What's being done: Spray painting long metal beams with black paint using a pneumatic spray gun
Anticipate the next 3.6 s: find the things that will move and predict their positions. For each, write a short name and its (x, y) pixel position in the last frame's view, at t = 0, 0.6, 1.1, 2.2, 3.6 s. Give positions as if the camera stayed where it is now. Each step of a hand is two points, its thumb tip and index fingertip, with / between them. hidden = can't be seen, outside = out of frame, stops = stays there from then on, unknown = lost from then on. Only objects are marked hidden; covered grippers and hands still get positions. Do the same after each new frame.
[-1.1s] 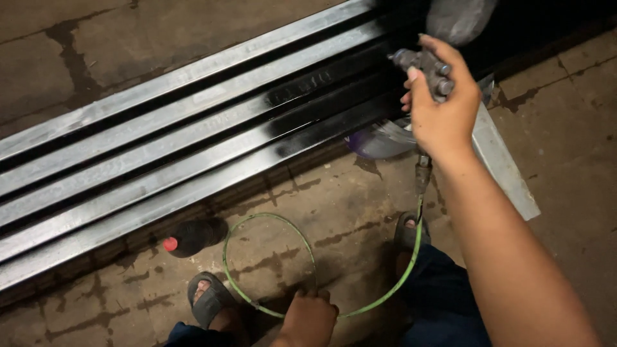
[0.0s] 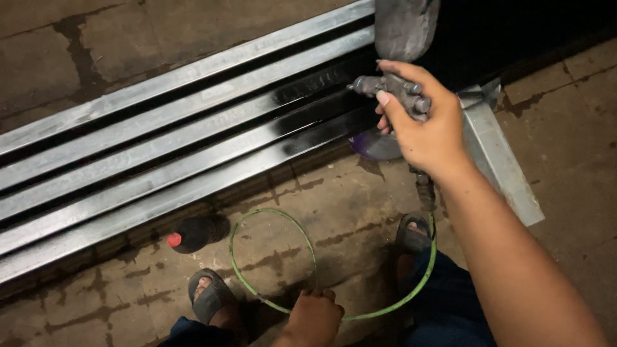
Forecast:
gray pneumatic spray gun with paint cup: (397, 91) (355, 106) (361, 104) (406, 86) (334, 119)
left hand: (329, 322)/(334, 320) (327, 326)/(327, 322) (327, 328)/(327, 318) (324, 324)/(327, 323) (332, 335)/(327, 324)
right hand: (381, 93)/(380, 64) (344, 115)/(336, 86) (351, 111)/(345, 81) (392, 90)/(392, 60) (325, 129)/(316, 101)

